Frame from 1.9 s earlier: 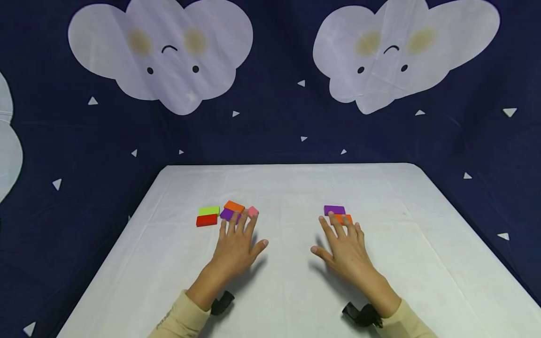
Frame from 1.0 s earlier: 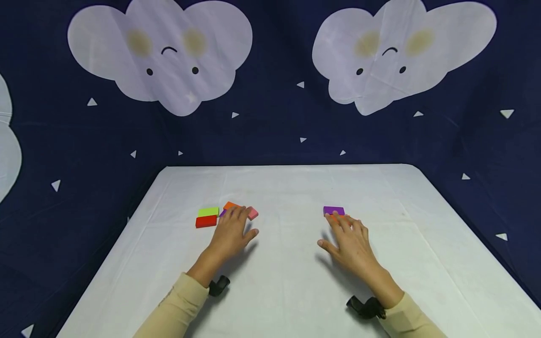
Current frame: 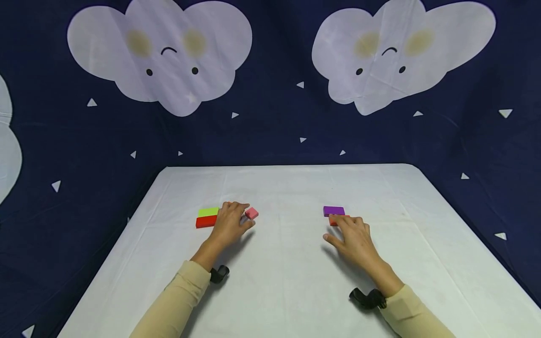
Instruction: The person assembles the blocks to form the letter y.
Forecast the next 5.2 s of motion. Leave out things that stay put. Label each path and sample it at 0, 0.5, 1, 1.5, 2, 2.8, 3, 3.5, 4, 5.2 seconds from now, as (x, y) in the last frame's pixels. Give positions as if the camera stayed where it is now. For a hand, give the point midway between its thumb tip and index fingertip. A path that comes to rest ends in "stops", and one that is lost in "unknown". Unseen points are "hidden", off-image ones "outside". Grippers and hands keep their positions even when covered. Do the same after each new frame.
small pink square block: (252, 213) (252, 213) (252, 213) (252, 213) (252, 213) (252, 213) (252, 213) (252, 213) (255, 211) (271, 225)
orange rectangular block: (336, 222) (336, 222) (336, 222) (336, 222) (336, 222) (339, 221) (339, 222) (340, 222) (336, 223) (318, 223)
left hand: (252, 214) (253, 211) (251, 210) (252, 210) (253, 211) (252, 214) (252, 214) (253, 214) (257, 211) (273, 226)
right hand: (329, 227) (332, 224) (337, 221) (343, 218) (346, 217) (347, 221) (348, 221) (348, 222) (346, 221) (326, 221)

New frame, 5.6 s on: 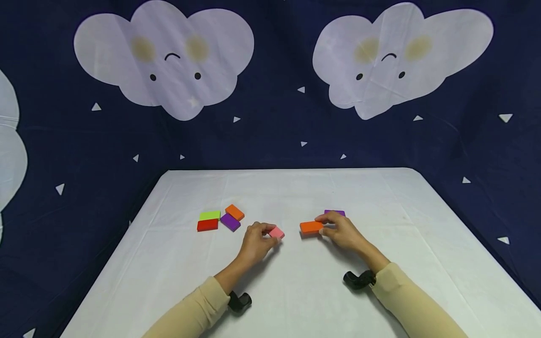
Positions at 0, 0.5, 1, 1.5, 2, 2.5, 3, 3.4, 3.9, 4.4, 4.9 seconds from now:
small pink square block: (276, 233) (283, 240) (285, 242) (287, 244) stops
orange rectangular block: (312, 228) (305, 232) (303, 233) (302, 236) stops
left hand: (278, 235) (285, 242) (288, 244) stops
right hand: (319, 227) (312, 230) (310, 231) (308, 232) (307, 232) (307, 231) (306, 231) (306, 233) (304, 232) stops

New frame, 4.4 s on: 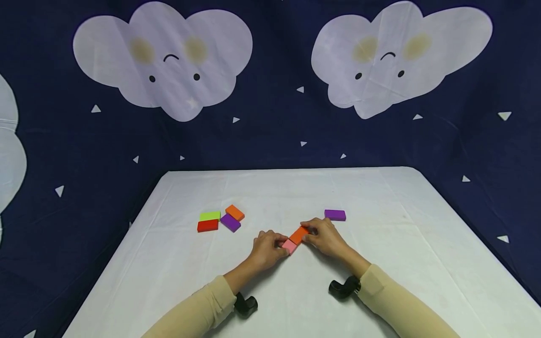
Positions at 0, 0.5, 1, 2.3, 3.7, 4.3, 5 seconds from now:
left hand: (289, 247) (289, 247) (289, 247) (289, 238) (290, 238) (293, 235) (299, 236)
right hand: (303, 232) (301, 231) (301, 231) (309, 223) (327, 212) (340, 208) (343, 207)

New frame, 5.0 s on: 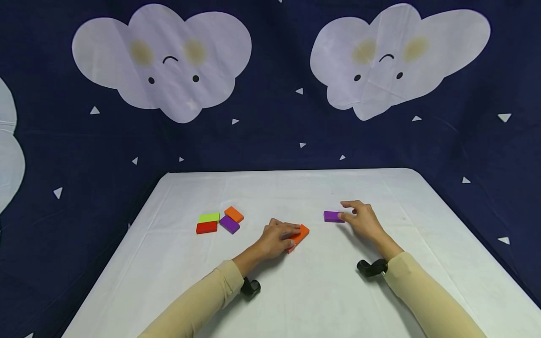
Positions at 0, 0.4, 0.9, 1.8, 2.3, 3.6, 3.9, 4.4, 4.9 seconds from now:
purple rectangular block: (334, 217) (334, 217) (334, 217) (333, 216) (334, 217) (318, 215) (315, 216) (312, 220) (310, 222)
right hand: (342, 209) (343, 208) (339, 210) (339, 215) (340, 215) (324, 213) (321, 214) (317, 217) (314, 218)

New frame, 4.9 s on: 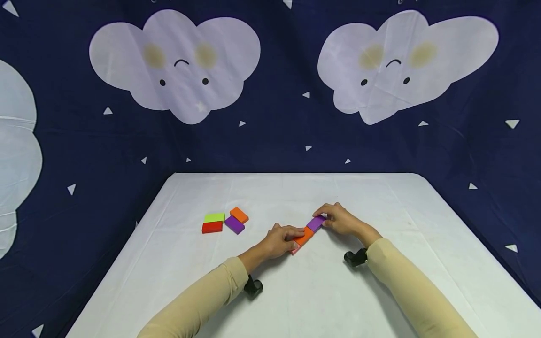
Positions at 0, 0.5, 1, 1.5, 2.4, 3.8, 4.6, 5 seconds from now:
left hand: (303, 241) (302, 240) (302, 240) (302, 239) (303, 240) (303, 240) (295, 233) (286, 229)
right hand: (319, 220) (318, 215) (322, 216) (320, 219) (318, 219) (318, 219) (313, 220) (307, 228)

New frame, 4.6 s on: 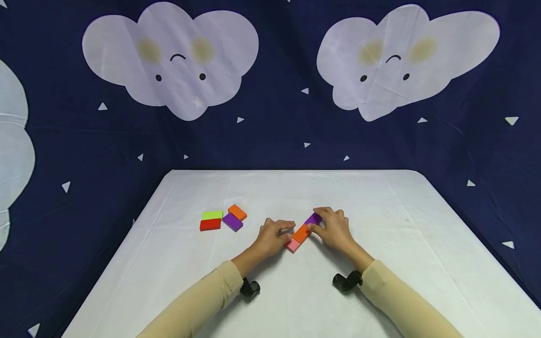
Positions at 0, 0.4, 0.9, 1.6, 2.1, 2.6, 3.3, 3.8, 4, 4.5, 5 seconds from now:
red rectangular block: (211, 224) (211, 224) (211, 224) (211, 224) (211, 224) (211, 224) (210, 224) (211, 224) (211, 225) (207, 221) (228, 218)
left hand: (294, 231) (285, 227) (268, 218) (239, 208) (213, 210) (201, 218) (203, 226) (205, 227) (205, 227) (201, 221) (223, 217)
right hand: (312, 218) (306, 226) (302, 231) stops

